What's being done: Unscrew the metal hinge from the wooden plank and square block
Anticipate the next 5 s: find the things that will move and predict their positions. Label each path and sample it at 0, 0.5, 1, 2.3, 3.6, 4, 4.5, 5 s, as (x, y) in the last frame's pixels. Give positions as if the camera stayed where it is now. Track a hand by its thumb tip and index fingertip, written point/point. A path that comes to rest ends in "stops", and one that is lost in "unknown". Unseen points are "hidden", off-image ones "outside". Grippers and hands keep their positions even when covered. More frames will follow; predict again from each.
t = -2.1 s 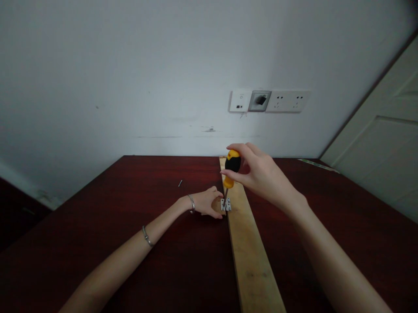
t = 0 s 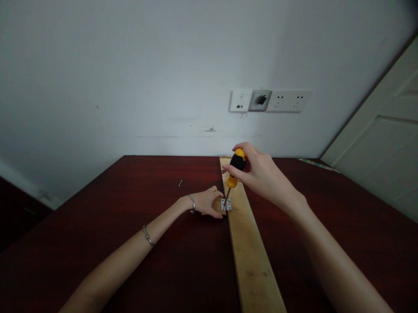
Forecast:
right hand: (227, 167)/(233, 155) (232, 169)/(229, 154) (227, 169)/(228, 150) (223, 169)/(233, 159) (227, 168)/(228, 145) (231, 167)/(232, 151) (227, 168)/(228, 150) (229, 166)/(230, 147)

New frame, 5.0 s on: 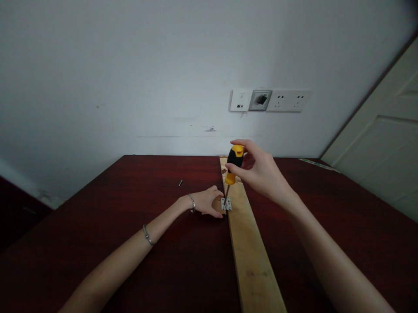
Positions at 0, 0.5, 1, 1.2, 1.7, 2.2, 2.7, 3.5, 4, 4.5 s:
right hand: (229, 165)/(231, 147) (229, 164)/(231, 145) (232, 163)/(231, 144) (227, 167)/(230, 144) (230, 166)/(231, 146) (225, 164)/(237, 158) (237, 165)/(236, 154) (229, 164)/(230, 145) stops

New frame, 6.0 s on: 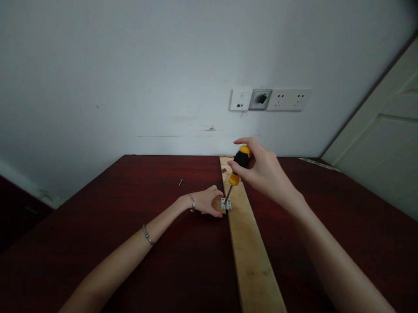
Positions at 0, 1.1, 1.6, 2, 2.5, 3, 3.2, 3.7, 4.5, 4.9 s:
yellow and black screwdriver: (238, 168) (242, 162) (244, 160) (246, 158) (251, 155) (252, 155) (255, 153) (256, 154) (253, 154) (249, 154)
silver screw: hidden (224, 205) (223, 206) (221, 206) (223, 201) (223, 200) (218, 197) (175, 182) stops
left hand: (222, 220)/(224, 199) (220, 222)/(223, 198) (220, 222)/(224, 195) (219, 219)/(223, 187) (226, 206)/(226, 199) (226, 204)/(224, 202) (217, 197)/(216, 196) (178, 181)/(175, 182) (178, 181)/(173, 181) (208, 188)/(207, 178)
right hand: (233, 163)/(235, 146) (243, 160)/(242, 139) (245, 157)/(246, 137) (249, 155)/(251, 133) (252, 152)/(258, 130) (253, 151)/(259, 129) (256, 150)/(262, 127) (257, 150)/(262, 127) (252, 151)/(259, 128) (248, 151)/(253, 136)

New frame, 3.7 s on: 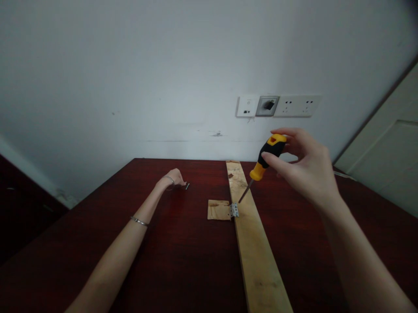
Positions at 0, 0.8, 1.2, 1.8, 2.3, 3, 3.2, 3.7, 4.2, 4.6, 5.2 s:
yellow and black screwdriver: (265, 159) (262, 160) (258, 160) (251, 167) (251, 168) (250, 169) (250, 169) (250, 168) (250, 168) (251, 167) (248, 170)
left hand: (185, 185)/(182, 186) (186, 184)/(181, 185) (215, 192)/(214, 182) (232, 220)/(235, 202) (232, 220)/(236, 202) (231, 220)/(236, 202) (232, 220)/(236, 203) (233, 204)/(236, 202) stops
right hand: (266, 155)/(271, 134) (261, 156)/(268, 134) (256, 156)/(261, 142) (250, 165)/(254, 149) (249, 166)/(253, 149) (247, 167)/(251, 150) (247, 167)/(251, 150) (247, 167)/(252, 150) (247, 166)/(252, 149) (248, 165)/(254, 147) (245, 168)/(249, 149)

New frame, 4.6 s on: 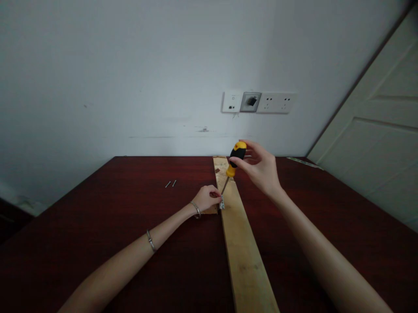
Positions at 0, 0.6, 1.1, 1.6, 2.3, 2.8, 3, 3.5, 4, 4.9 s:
yellow and black screwdriver: (234, 162) (231, 165) (230, 165) (230, 165) (226, 167) (231, 166) stops
left hand: (221, 199)/(222, 198) (221, 199)/(222, 198) (222, 199)/(221, 198) (222, 199)/(222, 198) (222, 199)/(222, 198) (219, 182)/(220, 176) (227, 176)/(229, 167) (232, 175)/(231, 170) (230, 171)/(230, 166) (212, 166)/(213, 167)
right hand: (232, 160)/(237, 143) (229, 164)/(232, 144) (227, 165)/(231, 145) (227, 165)/(232, 147) (221, 166)/(225, 149) (230, 163)/(231, 148) (232, 165)/(228, 148) (226, 162)/(233, 151) stops

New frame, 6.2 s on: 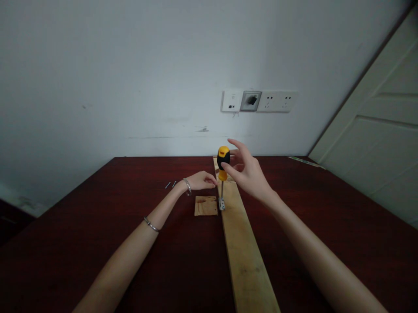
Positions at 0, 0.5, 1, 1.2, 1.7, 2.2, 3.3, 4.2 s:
right hand: (224, 165)/(226, 141) (220, 168)/(226, 142) (216, 169)/(228, 150) (221, 166)/(226, 153) (218, 166)/(232, 154) (229, 166)/(226, 145) (217, 167)/(225, 162) (228, 166)/(232, 141)

